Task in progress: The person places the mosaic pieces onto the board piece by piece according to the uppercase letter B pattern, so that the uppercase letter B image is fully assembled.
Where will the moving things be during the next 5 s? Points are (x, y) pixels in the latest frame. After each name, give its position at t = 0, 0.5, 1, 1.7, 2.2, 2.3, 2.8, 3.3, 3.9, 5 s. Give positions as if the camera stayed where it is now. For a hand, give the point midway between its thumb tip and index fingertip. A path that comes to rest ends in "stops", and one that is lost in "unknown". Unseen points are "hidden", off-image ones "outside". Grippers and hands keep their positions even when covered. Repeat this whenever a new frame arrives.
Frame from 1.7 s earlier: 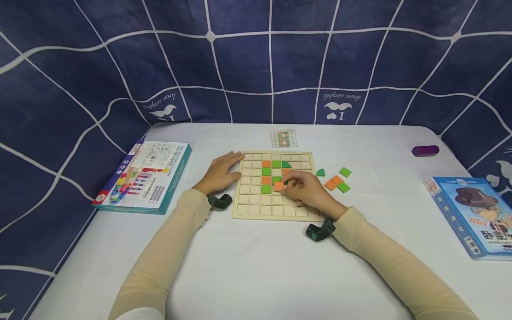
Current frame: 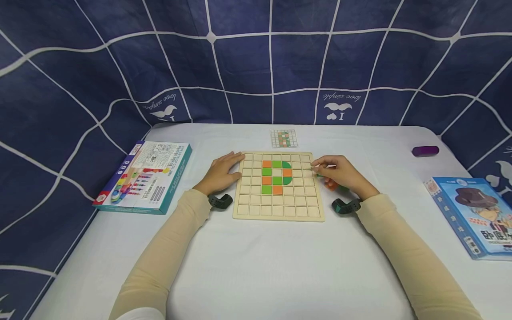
dark green quarter-circle tile: (320, 172) (320, 173) (323, 172) (321, 168) (301, 173) (298, 175) (289, 187) stops
right hand: (312, 169) (318, 171) (320, 175) (316, 168) (302, 173) (300, 175) (289, 186) (286, 190) (287, 191) (326, 165)

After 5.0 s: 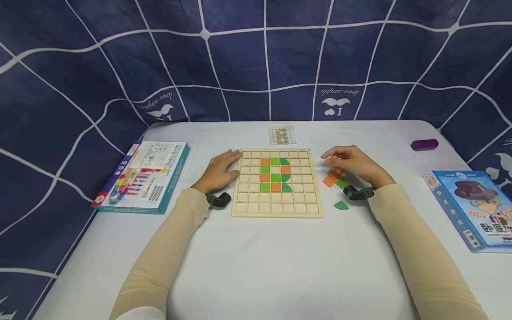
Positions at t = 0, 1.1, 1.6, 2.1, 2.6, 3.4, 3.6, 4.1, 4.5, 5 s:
orange square tile: (332, 174) (332, 172) (331, 170) (325, 166) (311, 165) (285, 171) (278, 176) (271, 184) (267, 193) (264, 196)
right hand: (324, 161) (335, 173) (334, 172) (329, 167) (314, 168) (286, 174) (280, 178) (273, 187) (269, 196) (266, 199)

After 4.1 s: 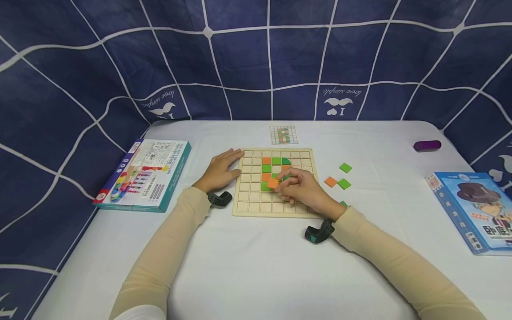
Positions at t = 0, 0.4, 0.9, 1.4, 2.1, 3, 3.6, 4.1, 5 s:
orange square tile: (273, 183) (269, 192) (266, 196) stops
right hand: (275, 186) (271, 195) (267, 198) (267, 199) (276, 187) (345, 147) (352, 154) (349, 165) (345, 164)

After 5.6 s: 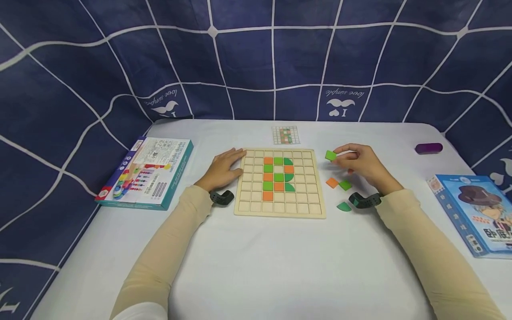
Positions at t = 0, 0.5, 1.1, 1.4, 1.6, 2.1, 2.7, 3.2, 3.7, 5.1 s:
light green square tile: (330, 156) (306, 169) (293, 186) (291, 191) (290, 195) stops
right hand: (333, 158) (308, 174) (296, 189) (294, 194) (293, 198) (293, 200) (294, 199) (316, 185) (344, 179) (350, 185)

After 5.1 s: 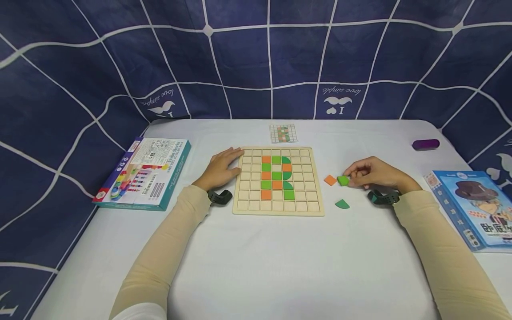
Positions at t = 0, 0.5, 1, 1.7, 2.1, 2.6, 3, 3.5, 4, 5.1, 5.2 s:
light green square tile: (343, 180) (337, 169) (320, 167) (289, 183) (279, 190) (269, 202) (267, 205) stops
right hand: (348, 183) (341, 171) (323, 170) (293, 185) (283, 194) (272, 205) (268, 209) (267, 209) (271, 204) (328, 169) (330, 170)

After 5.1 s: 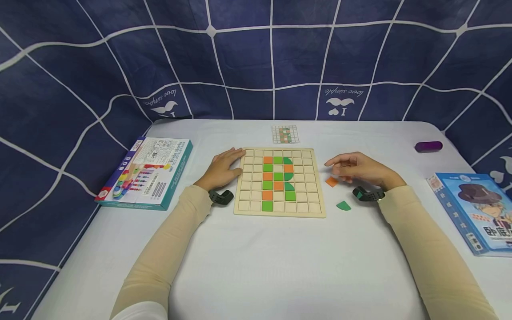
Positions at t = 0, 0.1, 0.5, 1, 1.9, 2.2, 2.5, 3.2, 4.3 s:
orange square tile: (331, 181) (331, 181) (331, 181) (331, 181) (320, 173) (305, 175) (297, 181) (281, 203) (279, 206)
right hand: (330, 170) (331, 171) (335, 176) (335, 182) (323, 176) (309, 179) (301, 185) (285, 205) (282, 210)

